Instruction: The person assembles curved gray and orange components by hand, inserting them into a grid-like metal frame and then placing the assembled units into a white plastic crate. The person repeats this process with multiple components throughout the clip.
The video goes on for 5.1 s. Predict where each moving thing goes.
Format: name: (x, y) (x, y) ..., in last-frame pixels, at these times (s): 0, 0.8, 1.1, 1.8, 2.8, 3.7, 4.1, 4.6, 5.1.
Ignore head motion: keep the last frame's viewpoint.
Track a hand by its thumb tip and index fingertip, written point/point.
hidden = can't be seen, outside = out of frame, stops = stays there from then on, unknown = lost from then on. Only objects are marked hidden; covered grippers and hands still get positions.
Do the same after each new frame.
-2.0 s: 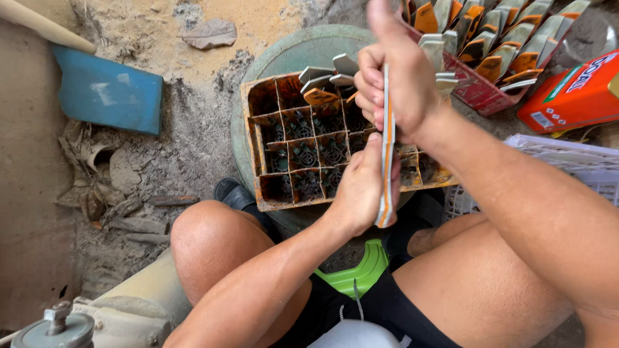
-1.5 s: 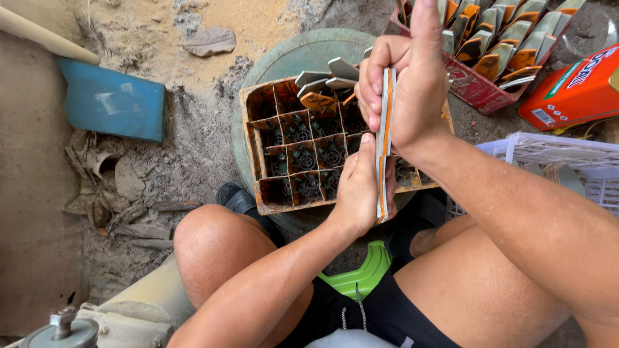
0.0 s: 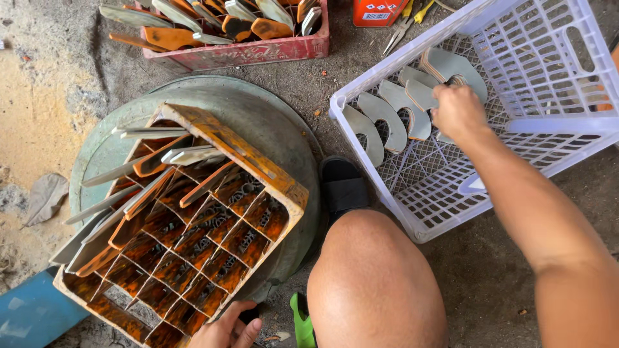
gray and orange curved layered assembly: (457, 70) (452, 77) (454, 77) (450, 72) (282, 324) stops
orange curved plate: hidden hidden hidden hidden (203, 193) (203, 193) (205, 194) (202, 175) (195, 170)
left hand: (257, 316)/(251, 303) (257, 315)/(248, 303) (257, 315)/(246, 305) (256, 319)/(246, 304) outside outside outside outside outside/(212, 341)
right hand: (434, 112)/(438, 96) (434, 108)/(426, 102) (434, 106)/(426, 99) (434, 101)/(429, 97) (217, 209)/(193, 179) (210, 194)/(191, 174) (216, 196)/(202, 185) (211, 185)/(202, 173) (202, 177)/(199, 164)

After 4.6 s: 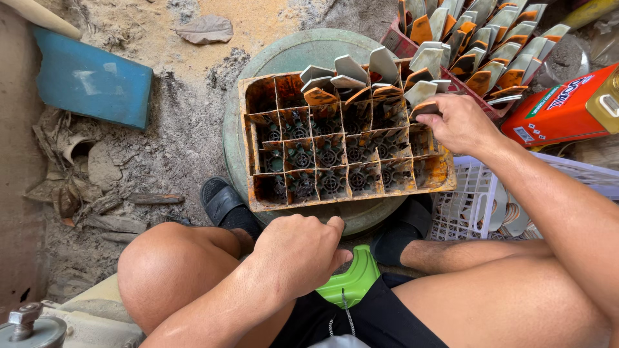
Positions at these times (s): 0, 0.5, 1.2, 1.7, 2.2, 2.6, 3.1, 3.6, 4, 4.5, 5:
gray curved plate: (421, 93) (430, 87) (457, 105) (391, 145) (321, 108) (390, 128) (393, 129) (383, 136) (390, 152) (397, 143) (394, 140)
orange curved plate: (424, 108) (430, 101) (472, 117) (438, 151) (423, 120) (432, 109) (412, 125) (393, 135) (396, 154) (408, 143) (406, 141)
left hand: (352, 256)/(324, 235) (355, 231)/(340, 208) (369, 179)/(355, 179) (398, 177)/(387, 172) (337, 128)/(328, 122) (377, 158)/(368, 140) (383, 160)/(379, 144) (380, 157)/(379, 149) (389, 175)/(382, 155) (388, 171)/(402, 175) (390, 175)/(400, 174)
right hand: (421, 119)/(418, 107) (428, 109)/(432, 101) (480, 127)/(472, 115) (446, 159)/(441, 126) (445, 134)/(436, 52) (422, 140)/(412, 62) (409, 147)/(391, 83) (389, 148)/(372, 94) (396, 166)/(397, 58) (407, 166)/(419, 45) (406, 116)/(378, 94)

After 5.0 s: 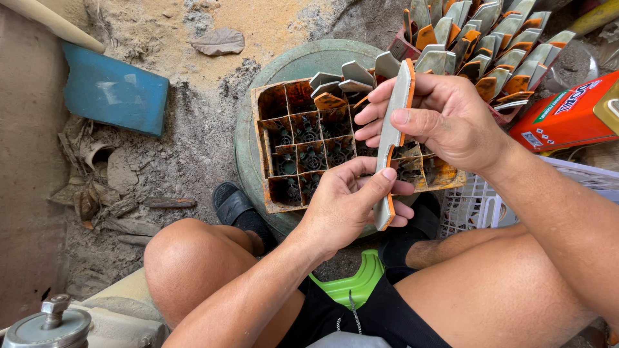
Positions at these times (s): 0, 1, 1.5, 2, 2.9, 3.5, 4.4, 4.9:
gray curved plate: (392, 138) (394, 153) (405, 169) (340, 117) (342, 129) (367, 146) (371, 148) (372, 150)
orange curved plate: (401, 138) (400, 154) (409, 170) (351, 117) (350, 129) (373, 146) (378, 147) (380, 150)
gray curved plate: (439, 103) (439, 103) (439, 103) (439, 103) (446, 88) (406, 126) (383, 145) (384, 150)
left hand: (388, 170)/(398, 171) (375, 152)/(392, 195) (391, 168)/(398, 217) (350, 138)/(373, 151) (353, 151)/(362, 147) (372, 164)/(375, 149) (375, 169)/(377, 153) (378, 171)/(380, 157)
right hand: (400, 114)/(376, 96) (431, 64)/(392, 107) (395, 54)/(405, 120) (448, 64)/(447, 68) (458, 50)/(467, 8) (407, 101)/(396, 64) (382, 126)/(373, 91) (380, 121)/(374, 93)

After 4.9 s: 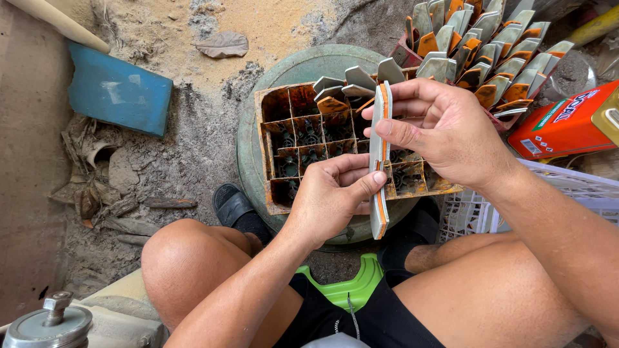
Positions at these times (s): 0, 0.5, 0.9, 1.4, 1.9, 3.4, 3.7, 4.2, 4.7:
gray curved plate: (375, 155) (375, 160) (373, 160) (383, 160) (383, 156) (383, 154) (381, 156) (401, 148) (397, 130)
orange curved plate: (383, 155) (379, 160) (378, 160) (388, 160) (391, 154) (391, 155) (385, 157) (406, 148) (402, 130)
gray curved plate: (387, 155) (383, 160) (382, 160) (393, 160) (397, 154) (397, 155) (392, 157) (413, 149) (408, 129)
left hand: (380, 176)/(383, 161) (378, 175)/(381, 170) (378, 177)/(382, 171) (388, 179)/(396, 182) (388, 180)/(395, 180) (383, 175)/(393, 174) (369, 152)/(394, 188) (382, 145)/(400, 190) (378, 125)/(406, 168)
right hand: (384, 126)/(378, 99) (377, 167)/(376, 75) (378, 166)/(373, 86) (385, 169)/(381, 83) (398, 104)/(373, 103) (396, 125)/(378, 105) (399, 81)/(388, 108) (433, 16)/(410, 102) outside/(406, 79)

